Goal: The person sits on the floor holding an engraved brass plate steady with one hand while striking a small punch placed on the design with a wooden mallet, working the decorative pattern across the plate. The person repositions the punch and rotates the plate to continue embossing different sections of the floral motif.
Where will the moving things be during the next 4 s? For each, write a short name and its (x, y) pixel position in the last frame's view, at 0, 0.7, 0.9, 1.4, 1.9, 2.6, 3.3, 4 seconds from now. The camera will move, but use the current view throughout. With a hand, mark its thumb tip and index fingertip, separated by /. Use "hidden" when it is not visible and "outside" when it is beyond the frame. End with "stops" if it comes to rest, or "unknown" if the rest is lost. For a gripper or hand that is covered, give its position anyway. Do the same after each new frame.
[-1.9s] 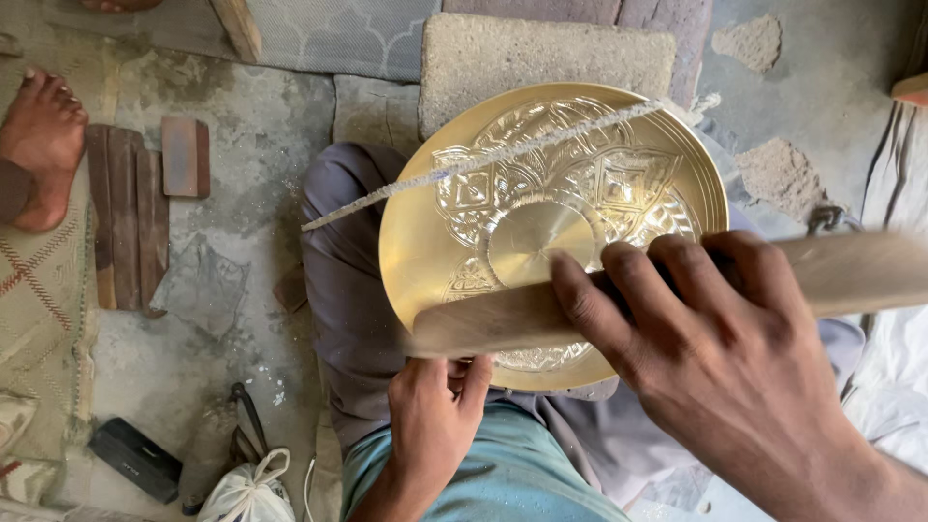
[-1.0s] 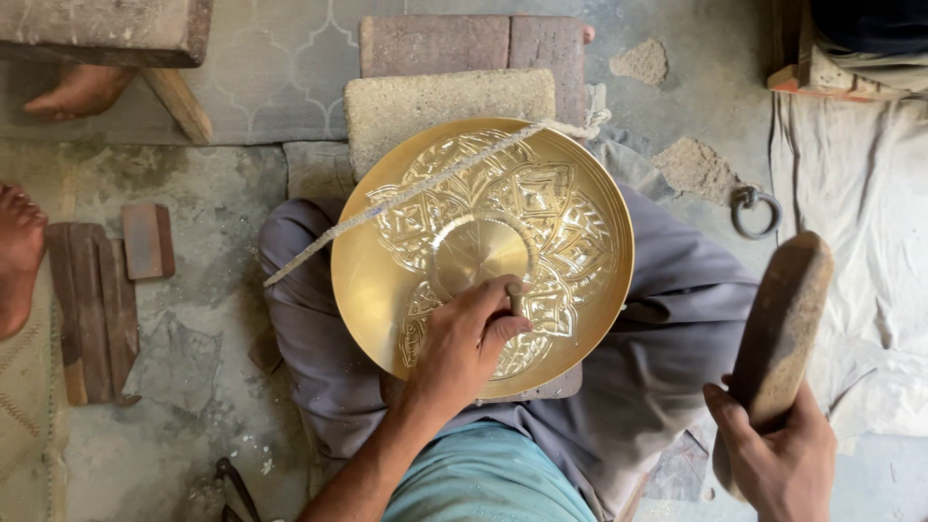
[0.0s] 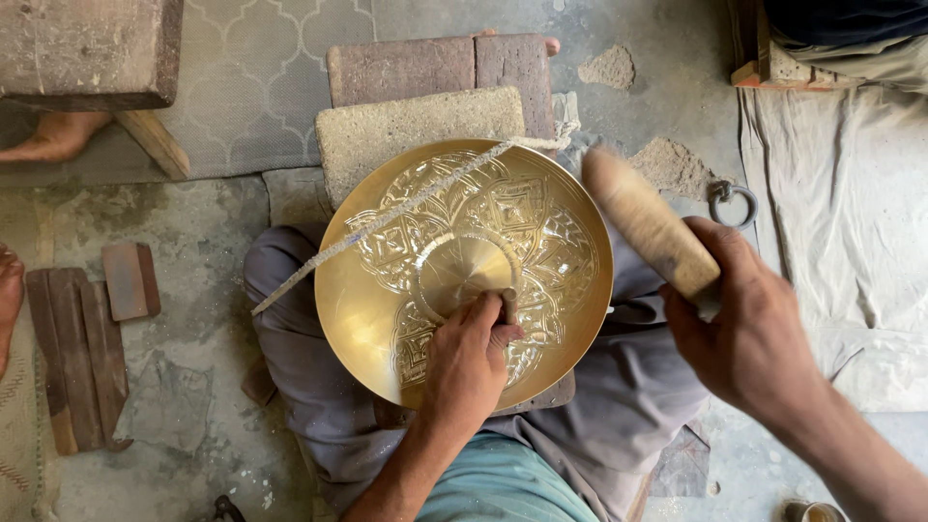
long wooden mallet: (660, 235) (673, 267) (700, 267) (695, 276) (670, 286) (660, 289) (611, 251) (619, 257)
small punch tool: (509, 306) (497, 317) (497, 318) (499, 325) (510, 319) (533, 321) (509, 318) (504, 318)
left hand: (516, 325)/(504, 314) (514, 326)/(493, 327) (514, 327)/(494, 323) (516, 333)/(499, 325) (520, 333)/(506, 327) (534, 339)/(531, 319) (516, 338)/(505, 324) (517, 335)/(499, 333)
right hand: (671, 286)/(685, 220) (675, 272)/(647, 225) (682, 261)/(642, 232) (670, 271)/(642, 246) (697, 287)/(659, 240) (694, 355)/(711, 293) (666, 308)/(667, 251) (682, 304)/(678, 245)

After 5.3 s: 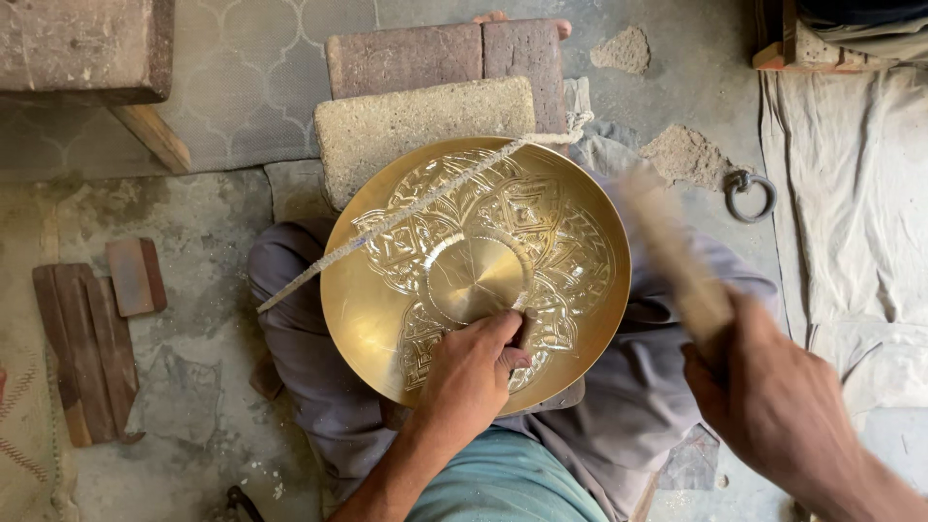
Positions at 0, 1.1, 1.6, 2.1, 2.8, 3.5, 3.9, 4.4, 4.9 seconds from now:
long wooden mallet: (684, 276) (702, 343) (685, 303) (593, 271) (582, 266) (509, 289) (545, 285) (527, 284) (510, 284)
small punch tool: (523, 331) (460, 339) (421, 355) (416, 369) (419, 373) (423, 352) (431, 351) stops
left hand: (525, 352)/(519, 333) (482, 348)/(467, 348) (453, 351)/(433, 353) (440, 364)/(428, 364) (439, 366)/(433, 360) (448, 360)/(434, 354) (453, 357)/(438, 357) (453, 360)/(435, 351) (456, 364)/(438, 360)
right hand: (701, 367)/(732, 311) (702, 358)/(661, 294) (679, 311)/(631, 252) (589, 276)/(539, 205) (521, 303)/(463, 260) (549, 273)/(496, 230) (570, 276)/(522, 245) (571, 293)/(531, 233) (556, 286)/(520, 231)

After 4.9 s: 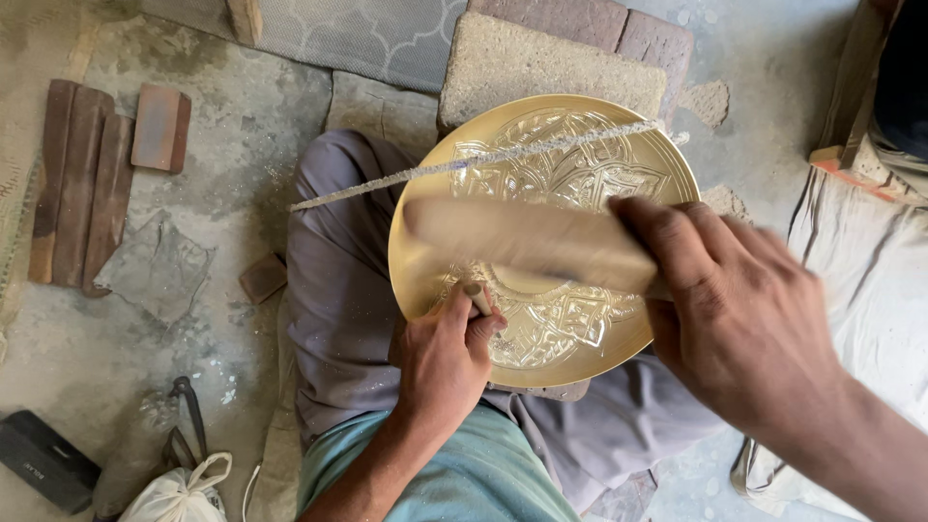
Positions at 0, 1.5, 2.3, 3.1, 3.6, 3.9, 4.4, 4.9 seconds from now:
long wooden mallet: (602, 252) (589, 262) (586, 267) (616, 281) (609, 253) (592, 242) (582, 242) (609, 257)
small punch tool: (478, 297) (470, 316) (467, 319) (480, 325) (494, 306) (486, 312) stops
left hand: (498, 317)/(484, 308) (498, 324)/(482, 322) (502, 326)/(481, 327) (510, 331)/(489, 326) (517, 327)/(500, 318) (514, 330)/(493, 322) (512, 333)/(488, 329) (516, 334)/(492, 332)
right hand: (649, 268)/(634, 205) (638, 256)/(612, 203) (651, 273)/(618, 212) (672, 278)/(642, 209) (673, 272)/(654, 221) (657, 267)/(641, 220) (636, 270)/(624, 208) (645, 272)/(627, 215)

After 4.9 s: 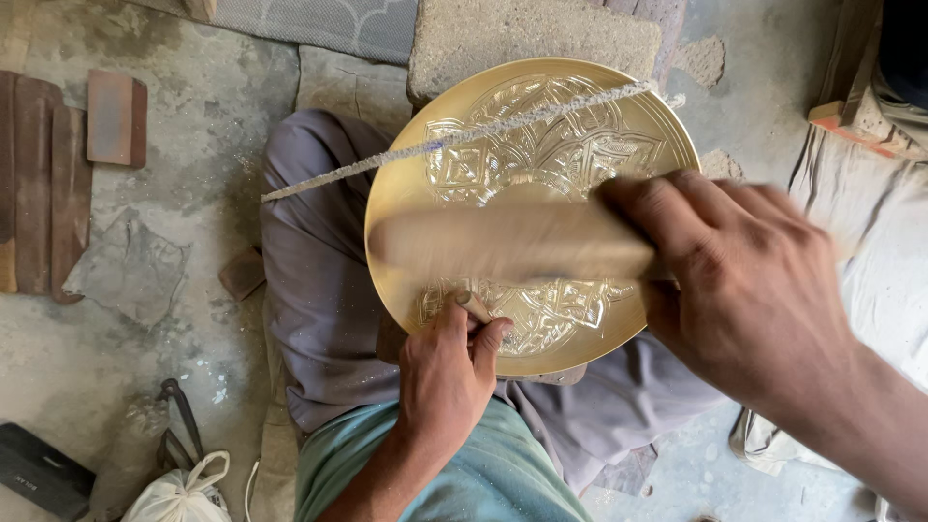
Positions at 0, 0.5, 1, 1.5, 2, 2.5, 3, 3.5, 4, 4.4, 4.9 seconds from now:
engraved brass plate: (531, 219) (531, 219) (531, 219) (531, 219) (551, 234) stops
long wooden mallet: (602, 241) (680, 235) (693, 236) (833, 292) (790, 392) (758, 383) (702, 246) (632, 271) (638, 268) (579, 213) (587, 235)
small punch tool: (474, 307) (484, 312) (494, 315) (322, 302) (373, 247) (425, 267) (515, 263) (512, 273) (502, 277) (492, 269) (487, 276)
left hand: (507, 324)/(481, 323) (512, 322)/(481, 327) (521, 327)/(488, 331) (368, 300)/(344, 289) (399, 267)/(381, 270) (453, 283)/(437, 254) (526, 284)/(521, 251) (513, 290)/(510, 271) (512, 288)/(501, 268) (510, 291)/(497, 283) (505, 297)/(491, 288)
right hand: (641, 255)/(620, 194) (655, 228)/(617, 202) (654, 225)/(633, 207) (763, 336)/(811, 332) (721, 387)/(738, 392) (710, 377)/(731, 364) (675, 365)/(753, 311) (675, 292)/(673, 243) (689, 269)/(676, 232) (680, 269)/(665, 209) (682, 265)/(663, 202)

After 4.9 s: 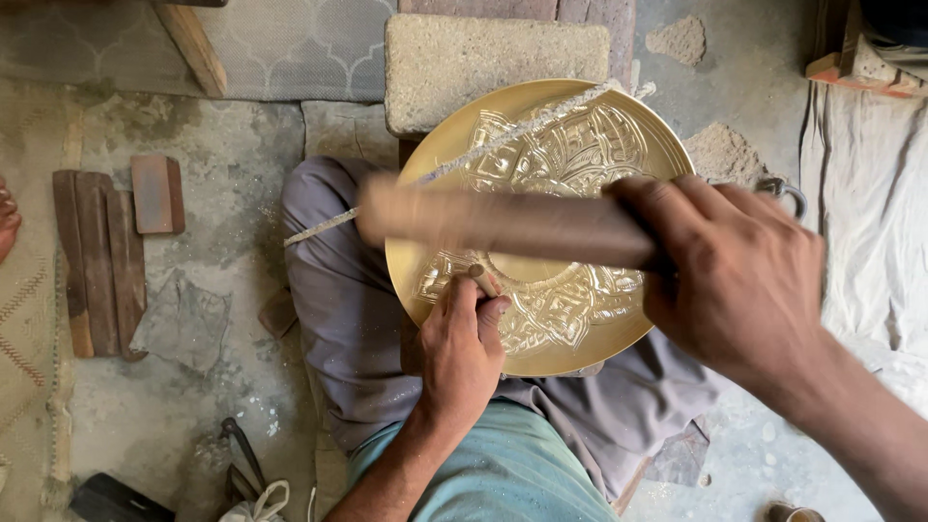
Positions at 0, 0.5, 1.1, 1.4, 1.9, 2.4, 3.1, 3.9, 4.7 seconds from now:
long wooden mallet: (566, 229) (601, 243) (514, 218) (568, 255) (523, 241) (570, 286) (759, 227) (606, 279) (580, 278)
small punch tool: (484, 281) (486, 288) (481, 290) (481, 295) (482, 299) (504, 288) (537, 271) (529, 281) (520, 288)
left hand: (504, 298)/(490, 291) (507, 300)/(489, 293) (506, 303)/(486, 298) (508, 308)/(490, 303) (511, 311)/(491, 307) (475, 295)/(460, 282) (533, 300)/(536, 264) (536, 300)/(529, 276) (530, 304)/(529, 281)
right hand: (659, 243)/(629, 188) (667, 246)/(626, 207) (648, 245)/(612, 204) (655, 248)/(616, 216) (648, 249)/(611, 225) (669, 318)/(675, 264) (659, 330)/(710, 306) (676, 324)/(685, 287) (647, 328)/(669, 288)

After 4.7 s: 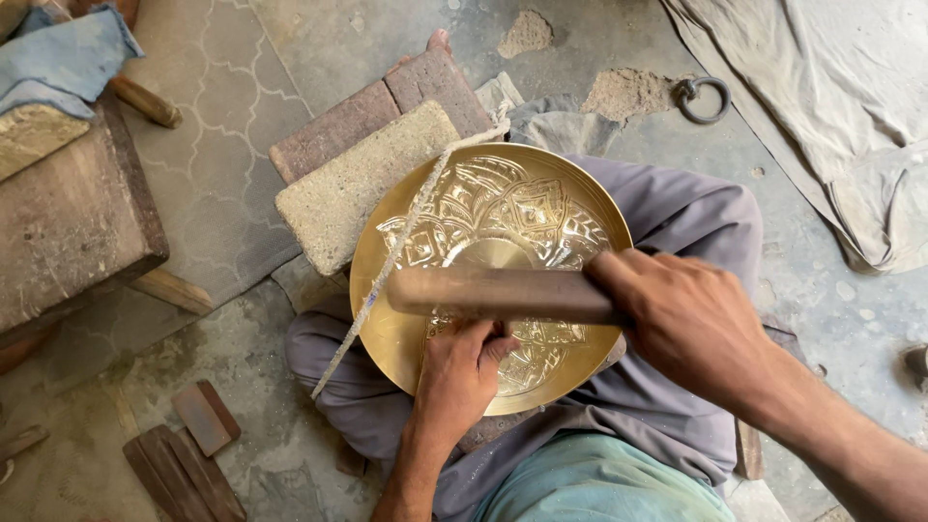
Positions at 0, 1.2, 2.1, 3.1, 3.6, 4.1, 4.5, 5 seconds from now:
engraved brass plate: (490, 280) (490, 280) (490, 280) (490, 280) (490, 280) (493, 283) (436, 315) (453, 317)
long wooden mallet: (536, 296) (559, 296) (573, 277) (797, 321) hidden hidden hidden hidden
small punch tool: (502, 329) (512, 330) (519, 327) (347, 470) (330, 453) (290, 381) (251, 359) (284, 353)
white braided cord: (392, 258) (392, 258) (392, 258) (392, 258) (392, 258) (392, 258) (374, 248) (378, 248)
left hand: (518, 337)/(505, 319) (518, 345)/(508, 324) (517, 348)/(515, 326) (378, 463)/(356, 458) (366, 453)/(328, 436) (319, 395)/(299, 381) (288, 377)/(271, 360) (316, 368)/(302, 368)
right hand: (616, 302)/(608, 261) (627, 309)/(617, 273) (626, 332)/(646, 287) (759, 371)/(796, 375) (791, 342)/(811, 329) (624, 308)/(621, 290) (477, 158)/(473, 109) (504, 190)/(508, 182)

